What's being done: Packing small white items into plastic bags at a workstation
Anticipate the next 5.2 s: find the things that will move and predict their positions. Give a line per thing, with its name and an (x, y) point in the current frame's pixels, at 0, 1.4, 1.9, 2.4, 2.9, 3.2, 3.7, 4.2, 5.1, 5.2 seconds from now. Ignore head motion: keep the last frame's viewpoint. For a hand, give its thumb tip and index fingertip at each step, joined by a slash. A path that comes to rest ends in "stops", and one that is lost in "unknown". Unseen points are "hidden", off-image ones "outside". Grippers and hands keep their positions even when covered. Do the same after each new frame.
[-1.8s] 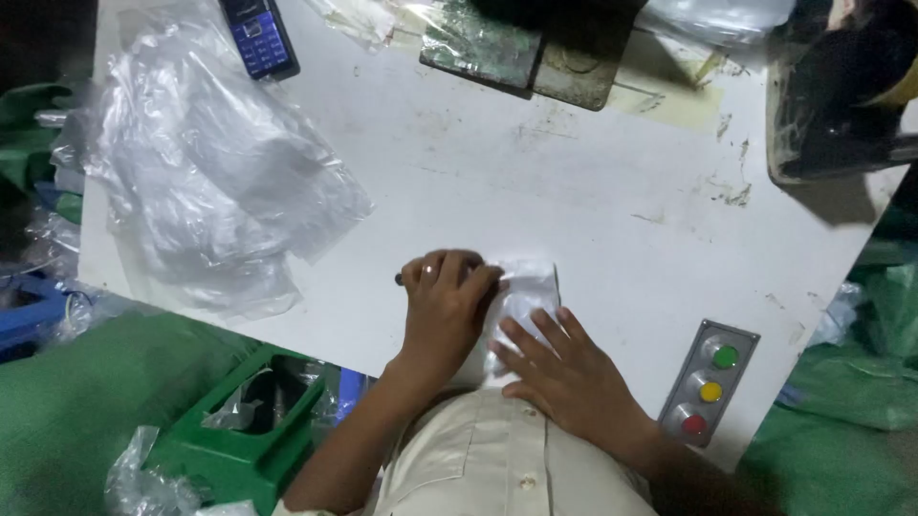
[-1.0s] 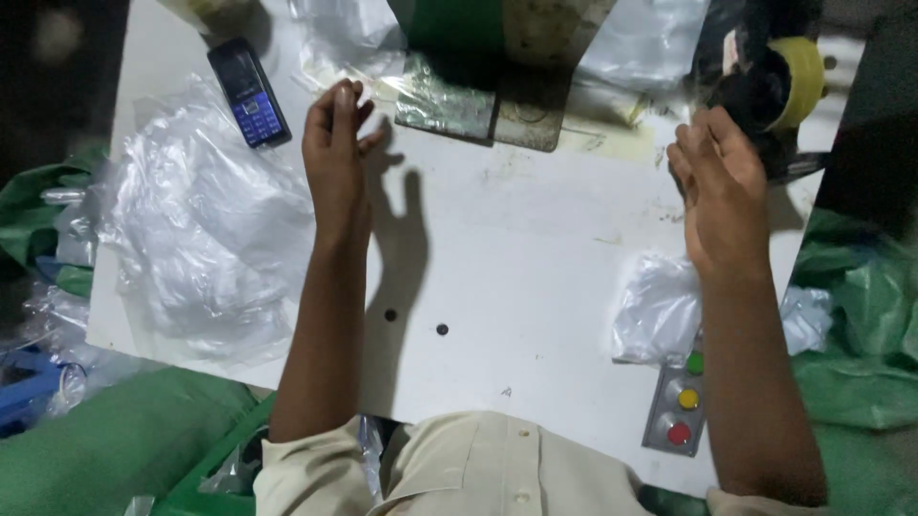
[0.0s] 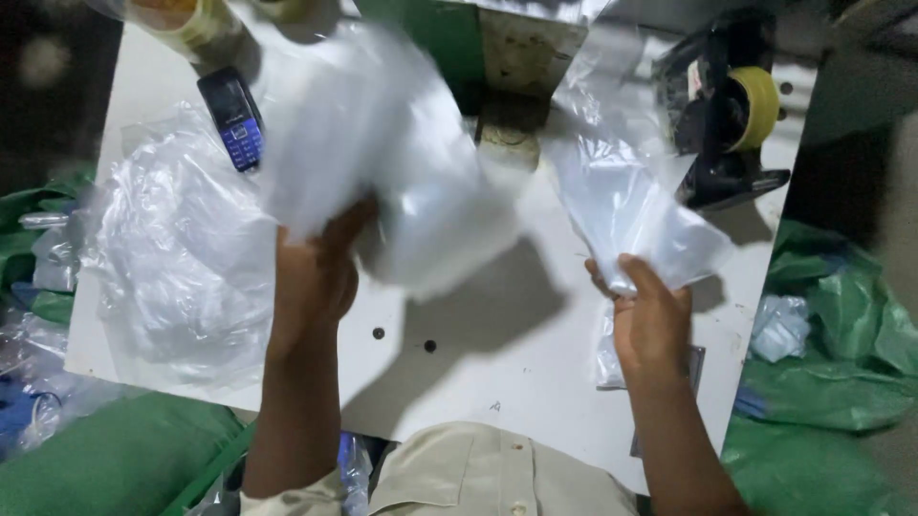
stack of small white plastic bags: (628, 215) (525, 439) (518, 460) (548, 340) (506, 357) (496, 375) (554, 351) (496, 382) (508, 334) (493, 332)
stack of small white plastic bags: (380, 158) (452, 267) stops
clear outer plastic bag: hidden hidden hidden hidden hidden (243, 289) (261, 265) (419, 345) (509, 328) (496, 330)
left hand: (376, 189)/(327, 155) (497, 485)/(492, 476) (497, 476)/(493, 427) (508, 409)/(433, 327) (486, 394)/(493, 346) (466, 398)/(463, 329) (282, 286)/(293, 295) (436, 349)/(420, 349) (505, 328)/(500, 326) (563, 376)/(547, 373)
right hand: (621, 252)/(647, 229) (553, 459)/(539, 401) (545, 430)/(526, 431) (559, 363)/(564, 341) (515, 377)/(519, 374) (486, 391)/(482, 361) (531, 366)/(538, 335) (500, 395)/(500, 341) (510, 381)/(498, 368) (529, 396)/(519, 368)

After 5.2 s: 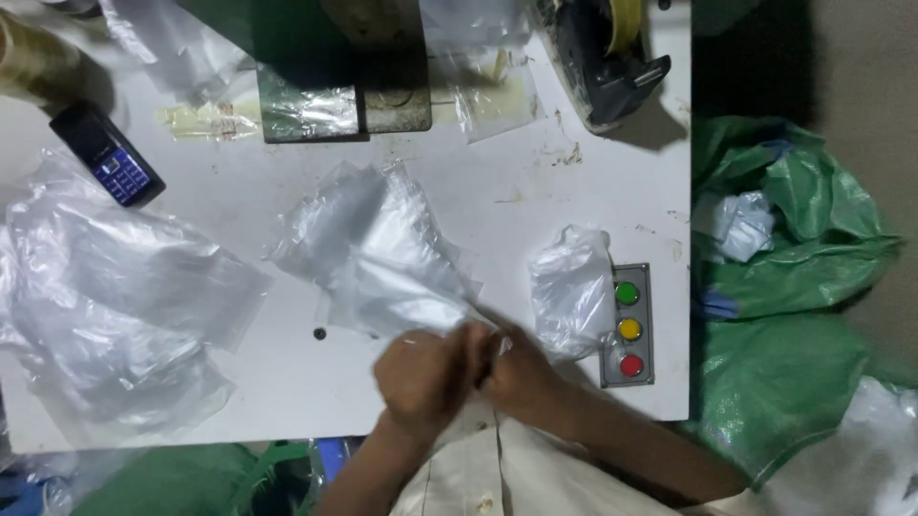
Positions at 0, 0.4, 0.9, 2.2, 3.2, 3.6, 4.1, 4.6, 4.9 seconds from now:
stack of small white plastic bags: (413, 301) (542, 213) stops
stack of small white plastic bags: (370, 229) (370, 229) (369, 245) (465, 356) (482, 335) (483, 319) (485, 317) (448, 339) (448, 304)
clear outer plastic bag: (404, 298) (548, 212) stops
clear outer plastic bag: hidden hidden hidden hidden hidden (144, 308) (152, 286) (293, 368) (371, 348)
loose clear plastic bag: (496, 95) (496, 95) (496, 95) (596, 160) hidden hidden hidden hidden hidden
left hand: (482, 327)/(465, 328) (348, 307)/(354, 309) (409, 340)/(403, 338) (423, 392)/(407, 379) (412, 345)/(360, 312) (384, 340)/(393, 322) (172, 302)/(195, 310) (311, 317)/(297, 323) (370, 304)/(386, 312)
right hand: (471, 356)/(454, 331) (607, 229)/(624, 194) (407, 319)/(389, 293) (549, 228)/(580, 185) (493, 337)/(494, 326) (459, 347)/(463, 315) (468, 335)/(471, 301) (431, 354)/(429, 324) (434, 317)/(441, 293)

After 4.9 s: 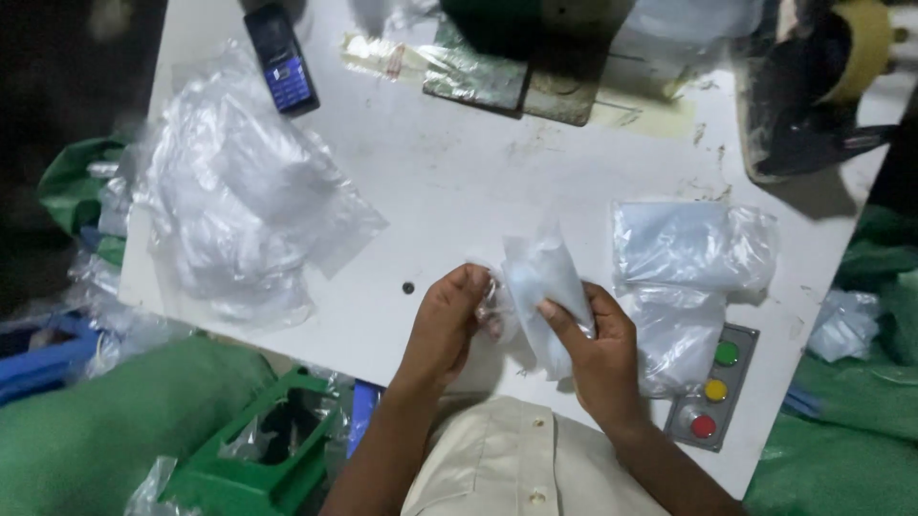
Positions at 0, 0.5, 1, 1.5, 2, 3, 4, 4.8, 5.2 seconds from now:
stack of small white plastic bags: (548, 298) (521, 296) (522, 287) (517, 248) (514, 280) (516, 357) (517, 285) (520, 290) (591, 346)
clear outer plastic bag: (491, 315) (518, 264) (536, 283) (522, 243) (515, 276) (517, 353) (521, 286) (521, 289) (593, 347)
left hand: (486, 273)/(494, 286) (550, 312)/(546, 306) (573, 311)/(569, 302) (547, 290)/(533, 236) (500, 276)/(502, 237) (514, 328)/(513, 311) (535, 325)/(524, 322) (562, 327)/(556, 328) (589, 333)/(577, 305)
right hand: (541, 306)/(554, 286) (545, 313)/(544, 283) (575, 313)/(557, 282) (544, 265)/(576, 247) (497, 360)/(504, 309) (537, 343)/(544, 319) (884, 78)/(861, 116) (580, 314)/(575, 341) (614, 358)/(626, 354)

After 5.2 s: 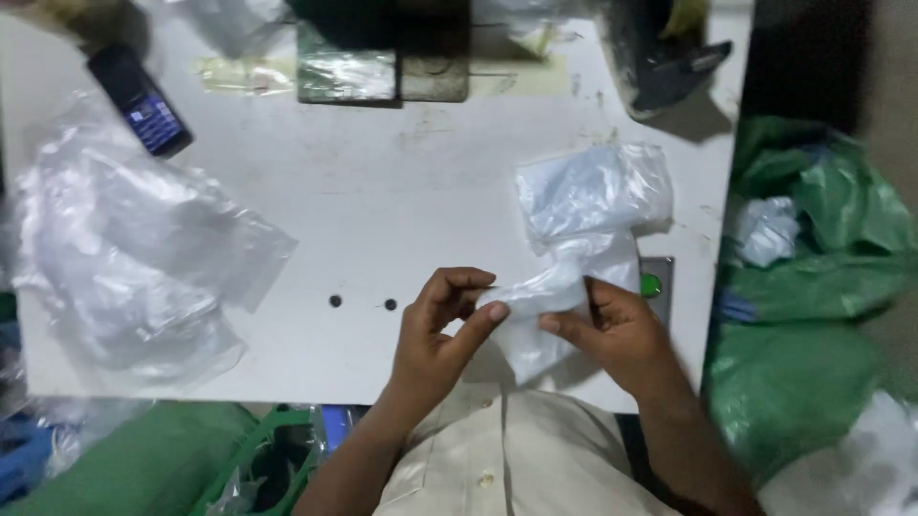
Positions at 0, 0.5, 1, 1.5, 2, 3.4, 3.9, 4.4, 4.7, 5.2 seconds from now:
wrapped packet of white bags: (608, 262) (608, 262) (608, 262) (608, 262) (608, 262) (608, 262) (608, 262) (608, 262) (608, 262) (511, 257)
stack of small white plastic bags: (581, 193) (581, 193) (478, 213) (448, 265) (453, 276) (444, 277) (477, 256) (716, 286) (822, 219) (822, 219)
stack of small white plastic bags: (538, 312) (756, 215) (756, 215) (756, 215) (756, 215) (756, 215) (756, 215) (756, 215) hidden hidden
clear outer plastic bag: (594, 193) (594, 193) (485, 209) (447, 260) (451, 271) (444, 277) (477, 256) (717, 286) (822, 219) (822, 219)
clear outer plastic bag: (538, 312) (756, 215) (756, 215) (756, 215) (756, 215) (756, 215) (756, 215) (756, 215) hidden hidden
left hand: (498, 308)/(483, 284) (490, 303)/(487, 296) (461, 283)/(448, 247) (456, 267)/(446, 259) (445, 274)/(441, 270) (459, 310)/(453, 315) (498, 296)/(495, 303) (535, 297)/(530, 283) (545, 284)/(536, 273) (489, 261)/(483, 232)
right hand: (536, 323)/(547, 315) (748, 227)/(745, 223) (487, 223)/(518, 191) (479, 242)/(473, 217) (465, 322)/(466, 277) (705, 27)/(724, 52) (512, 286)/(518, 301) (660, 296)/(684, 270) (738, 283)/(751, 267) (488, 358)/(494, 291)

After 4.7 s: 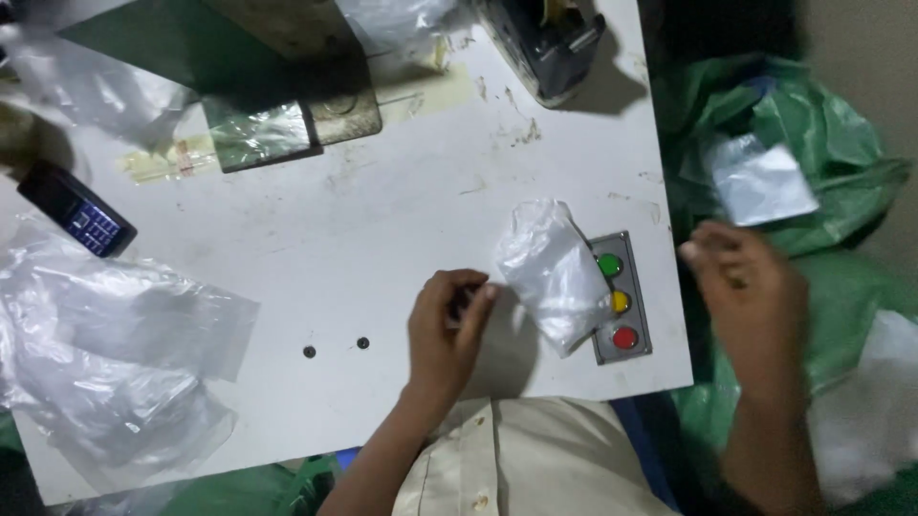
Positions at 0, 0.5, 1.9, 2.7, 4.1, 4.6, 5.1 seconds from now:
wrapped packet of white bags: (552, 277) (463, 270) (477, 270) stops
stack of small white plastic bags: (399, 22) hidden outside (492, 164) (446, 380) (421, 331) (463, 296)
stack of small white plastic bags: (100, 86) (100, 86) (138, 45) (320, 254) (314, 247) stops
left hand: (491, 292)/(484, 282) (445, 276)/(433, 250) (166, 85)/(135, 86) (299, 298)/(185, 235) (417, 410)/(384, 451) (410, 357)/(422, 344) (249, 340)/(242, 349)
right hand: (691, 251)/(702, 232) (462, 373)/(454, 306) outside (521, 221)/(543, 202) (514, 363)/(513, 294) (421, 362)/(431, 343) (444, 335)/(448, 290)

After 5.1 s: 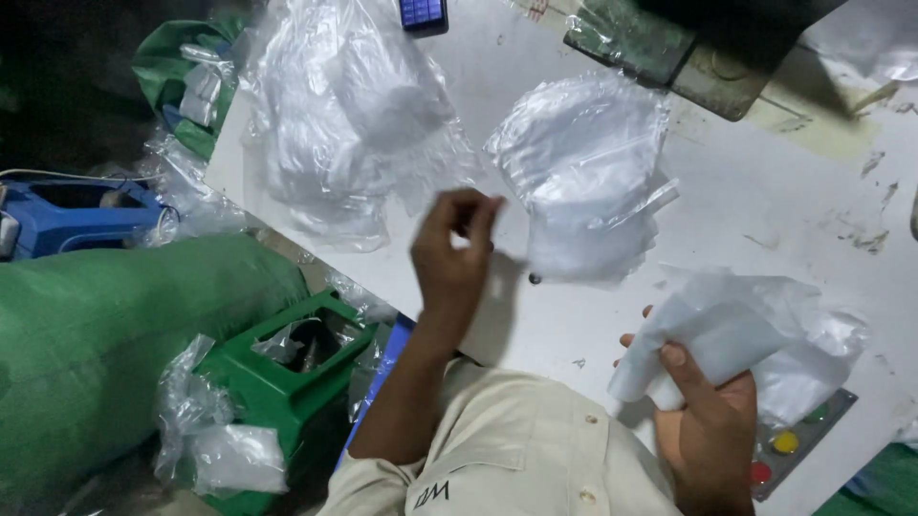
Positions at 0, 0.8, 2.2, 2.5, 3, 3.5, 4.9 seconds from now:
stack of small white plastic bags: (710, 330) (725, 326) (733, 357) (775, 356) (686, 298) (683, 316) (650, 382)
clear outer plastic bag: (423, 165) (492, 217) (684, 324) (752, 311) (761, 279) (711, 310) (666, 381)
left hand: (501, 204)/(487, 207) (502, 213)/(495, 203) (644, 322)/(662, 305) (686, 285)/(671, 311) (750, 364)/(750, 346) (769, 398)/(778, 377) (659, 365)/(653, 332)
right hand: (667, 346)/(685, 308) (703, 338)/(716, 314) (731, 378)/(753, 344) (781, 373)/(810, 358) (696, 350)/(742, 307) (704, 382)/(705, 330) (675, 370)/(680, 347)

